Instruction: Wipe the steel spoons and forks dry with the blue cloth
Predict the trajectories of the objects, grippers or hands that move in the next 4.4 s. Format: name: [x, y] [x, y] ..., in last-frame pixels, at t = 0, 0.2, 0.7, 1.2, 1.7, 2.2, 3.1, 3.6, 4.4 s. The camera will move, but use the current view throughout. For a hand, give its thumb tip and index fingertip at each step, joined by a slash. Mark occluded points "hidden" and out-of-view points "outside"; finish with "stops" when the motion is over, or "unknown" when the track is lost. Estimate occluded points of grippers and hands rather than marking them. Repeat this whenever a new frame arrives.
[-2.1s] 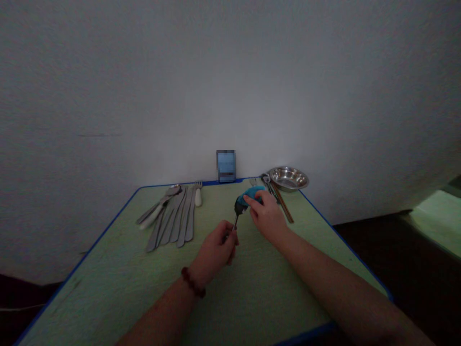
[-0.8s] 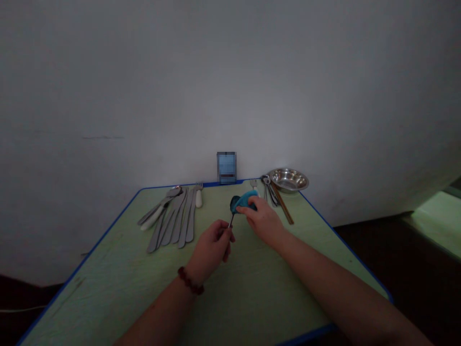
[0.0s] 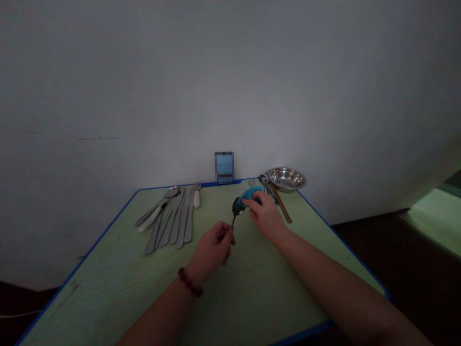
blue cloth: [251, 194] [249, 195] [246, 197] [245, 198] [248, 196] [248, 196] [244, 201] [245, 199] [249, 196]
right hand: [252, 207]/[243, 201] [251, 207]/[241, 202] [247, 212]/[237, 208] [246, 213]/[237, 209] [250, 208]/[240, 203] [249, 209]/[239, 203] [244, 215]/[234, 210] [246, 213]/[236, 208] [250, 209]/[241, 203]

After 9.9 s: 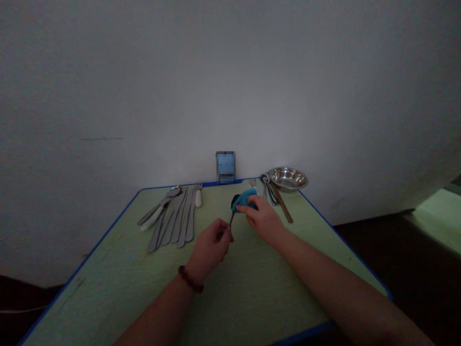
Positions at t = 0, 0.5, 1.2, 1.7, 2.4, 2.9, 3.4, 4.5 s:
blue cloth: [246, 198] [248, 195] [253, 193] [252, 204] [251, 210] [251, 210] [250, 210] [246, 200]
left hand: [233, 229]/[230, 237] [232, 226]/[229, 233] [232, 228]/[230, 235] [233, 226]/[230, 235] [235, 228]/[231, 233] [235, 228]/[232, 234] [235, 228]/[236, 235] [229, 223]/[233, 223]
right hand: [247, 212]/[236, 208] [250, 209]/[239, 204] [254, 205]/[243, 199] [253, 206]/[246, 196] [251, 206]/[248, 194] [251, 206]/[248, 194] [250, 206]/[246, 195] [249, 212]/[238, 207]

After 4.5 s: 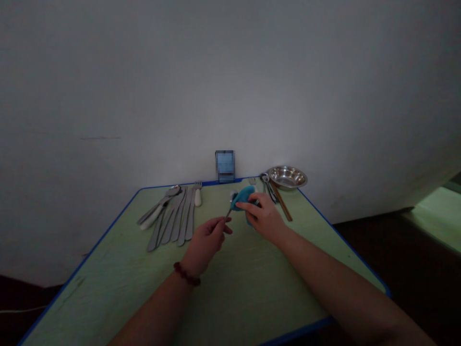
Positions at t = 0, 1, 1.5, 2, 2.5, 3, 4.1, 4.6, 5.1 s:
left hand: [228, 221]/[232, 221] [229, 226]/[234, 229] [230, 226]/[234, 232] [231, 225]/[234, 230] [230, 224]/[234, 227] [230, 222]/[234, 223] [230, 224]/[234, 226] stops
right hand: [248, 210]/[237, 205] [253, 204]/[241, 198] [256, 200]/[246, 194] [255, 201]/[246, 193] [251, 206]/[240, 199] [248, 209]/[235, 206] [253, 204]/[242, 198] [255, 202]/[244, 194] [256, 199]/[248, 190]

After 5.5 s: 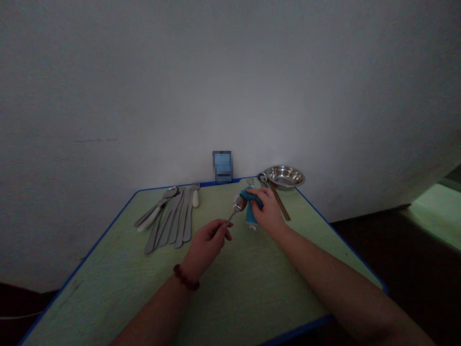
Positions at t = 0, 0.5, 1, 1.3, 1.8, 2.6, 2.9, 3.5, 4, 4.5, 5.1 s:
blue cloth: [251, 205] [248, 201] [245, 198] [244, 197] [244, 196] [247, 198] [249, 202] [251, 210] [243, 218] [241, 223] [243, 217]
right hand: [254, 200]/[246, 191] [253, 204]/[243, 195] [249, 208]/[237, 200] [248, 209]/[235, 203] [247, 209]/[234, 204] [251, 204]/[240, 197] [252, 203]/[243, 194] [250, 202]/[247, 191] [244, 205]/[244, 193] [241, 207]/[239, 198] [245, 203]/[245, 194]

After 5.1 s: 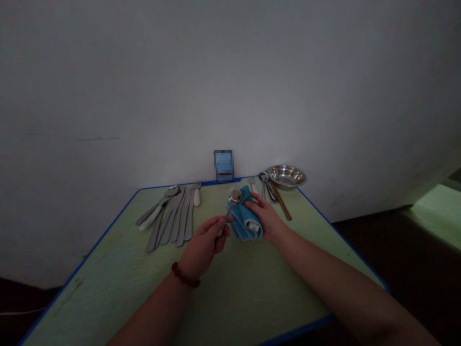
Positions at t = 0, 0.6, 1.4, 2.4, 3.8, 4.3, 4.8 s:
steel spoon: [228, 215] [230, 220] [228, 225] [231, 225] [223, 216] [217, 215] [219, 215]
blue cloth: [244, 216] [247, 201] [240, 203] [243, 200] [234, 207] stops
left hand: [228, 220]/[231, 221] [232, 221]/[237, 219] [231, 223]/[235, 216] [234, 227]/[238, 218] [223, 219]/[227, 213] [219, 218]/[222, 210] [223, 220]/[225, 211]
right hand: [246, 202]/[246, 193] [249, 208]/[237, 196] [240, 216]/[229, 207] [245, 211]/[233, 203] [236, 222]/[224, 218] [234, 228]/[221, 224] [234, 226]/[221, 223]

